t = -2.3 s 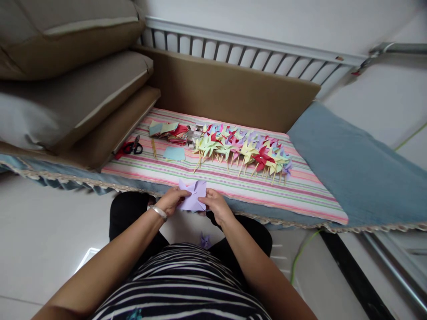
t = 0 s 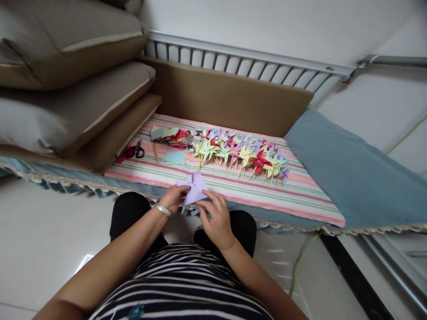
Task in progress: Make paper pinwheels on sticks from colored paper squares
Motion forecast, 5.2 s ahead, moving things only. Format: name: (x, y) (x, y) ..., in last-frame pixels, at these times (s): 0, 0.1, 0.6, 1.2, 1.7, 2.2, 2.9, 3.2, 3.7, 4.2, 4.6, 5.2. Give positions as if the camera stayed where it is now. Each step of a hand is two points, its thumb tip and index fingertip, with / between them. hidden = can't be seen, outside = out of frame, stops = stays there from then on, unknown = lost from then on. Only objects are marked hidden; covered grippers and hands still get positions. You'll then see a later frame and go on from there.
purple paper pinwheel: (193, 188) (192, 187) (203, 191) (206, 192) (207, 193) (206, 197) (203, 198) (200, 197) (194, 192) (196, 192) (195, 193) (197, 196)
left hand: (192, 187)/(190, 186) (191, 186)/(189, 186) (203, 192)/(201, 190) (204, 195)/(203, 196) (200, 192)/(202, 191) (193, 193)/(198, 193) (201, 200)/(201, 200) (201, 199)/(201, 199) (203, 199)/(201, 194) (202, 202)/(201, 196) (198, 195)/(199, 195) (198, 195)/(199, 197)
right hand: (204, 207)/(197, 202) (200, 206)/(191, 199) (215, 193)/(213, 190) (209, 194)/(208, 195) (211, 193)/(211, 193) (211, 196)/(212, 196) (205, 196)/(204, 193) (204, 195)/(203, 190) (200, 196)/(198, 191) (201, 195)/(200, 196) (199, 194)/(199, 195) (207, 193)/(209, 187)

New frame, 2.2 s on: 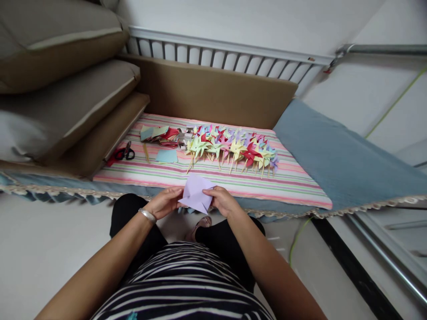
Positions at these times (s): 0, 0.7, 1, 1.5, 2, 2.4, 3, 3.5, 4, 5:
purple paper pinwheel: (197, 193) (194, 195) (192, 194) (185, 189) (188, 189) (186, 190) (189, 192) (193, 197) (187, 196) (193, 199)
left hand: (183, 190)/(189, 190) (192, 196)/(193, 197) (193, 195)/(192, 195) (195, 196)/(193, 191) (194, 198)/(193, 192) (189, 191)/(191, 192) (189, 192)/(191, 194) (194, 198)/(195, 198) (187, 195)/(186, 195) (194, 202)/(194, 205)
right hand: (202, 191)/(204, 191) (196, 192)/(196, 190) (196, 191)/(195, 186) (192, 192)/(189, 188) (193, 191)/(192, 192) (191, 191)/(191, 192) (198, 189)/(201, 183) (194, 196)/(198, 185) (203, 207)/(197, 195) (196, 203)/(195, 204)

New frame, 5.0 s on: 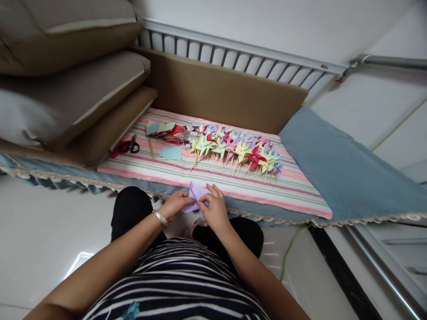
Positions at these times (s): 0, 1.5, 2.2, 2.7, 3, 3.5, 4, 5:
purple paper pinwheel: (196, 196) (198, 196) (189, 195) (191, 196) (193, 200) (193, 201) (192, 202) (198, 206)
left hand: (197, 200)/(197, 202) (198, 198)/(198, 197) (189, 193)/(187, 193) (191, 198)/(189, 197) (194, 201)/(192, 201) (195, 202)/(193, 203) (195, 203)/(191, 206) (196, 201)/(196, 192)
right hand: (199, 201)/(198, 202) (198, 195)/(204, 184) (198, 212)/(191, 199) (198, 204)/(194, 204) (195, 204)/(196, 205) (196, 204)/(196, 204) (195, 204)/(194, 205) (198, 203)/(198, 189)

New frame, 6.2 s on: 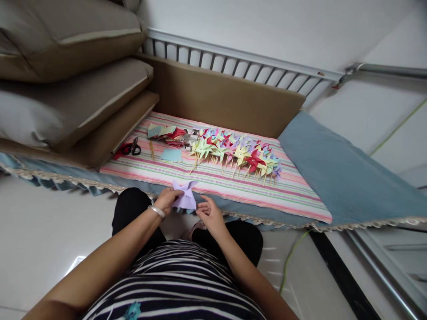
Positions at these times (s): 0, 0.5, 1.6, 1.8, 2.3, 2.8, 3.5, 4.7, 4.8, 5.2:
left hand: (185, 192)/(181, 194) (185, 193)/(181, 193) (185, 191)/(182, 192) (185, 192)/(183, 191) (185, 192)/(183, 192) (186, 194)/(184, 194) (187, 197)/(185, 196) (192, 198)/(194, 198) stops
right hand: (196, 211)/(200, 196) (195, 205)/(195, 195) (195, 209)/(190, 201) (193, 207)/(190, 200) (193, 208)/(186, 202) (195, 207)/(188, 201) (194, 208)/(189, 205) (196, 199)/(194, 199) stops

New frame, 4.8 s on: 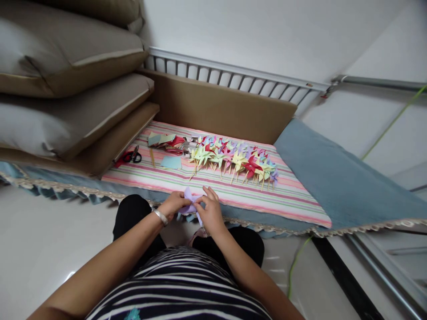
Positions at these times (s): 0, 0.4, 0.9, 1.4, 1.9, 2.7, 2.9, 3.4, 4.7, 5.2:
purple paper pinwheel: (193, 203) (191, 203) (187, 195) (186, 182) (180, 166) (167, 155) (167, 157) (168, 157) (161, 153) (164, 155)
left hand: (193, 203)/(193, 202) (193, 201)/(191, 202) (185, 193)/(183, 193) (187, 180)/(188, 181) (180, 164)/(182, 166) (166, 156)/(167, 155) (167, 157)/(169, 156) (168, 156)/(168, 158) (162, 152)/(161, 153) (165, 154)/(164, 155)
right hand: (197, 203)/(194, 204) (197, 202)/(194, 203) (198, 191)/(198, 190) (186, 180)/(189, 185) (178, 165)/(181, 167) unknown

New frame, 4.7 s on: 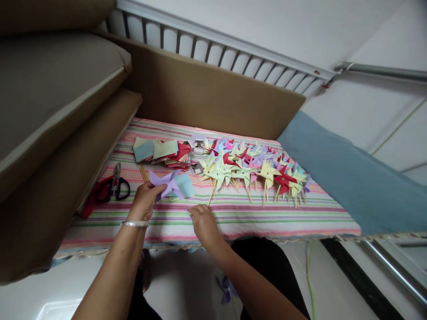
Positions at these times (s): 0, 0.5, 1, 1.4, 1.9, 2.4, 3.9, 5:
purple paper pinwheel: (166, 185) (173, 187) (177, 189) (181, 190) (181, 190) (182, 190) (184, 193) (116, 174)
small metal pin: hidden (196, 199) (182, 193) (185, 192) (184, 193) (185, 192) (185, 192) (118, 171)
left hand: (169, 185)/(165, 184) (175, 187)/(172, 185) (183, 190)/(182, 186) (185, 190)/(184, 186) (185, 190)/(185, 186) (187, 191)/(186, 189) (187, 193)/(186, 190) (124, 173)/(113, 170)
right hand: (192, 214)/(187, 211) (198, 201)/(194, 201) (184, 193)/(182, 192) (186, 193)/(184, 190) (185, 194)/(185, 192) (186, 193)/(187, 192) (186, 192)/(189, 192) (169, 188)/(163, 188)

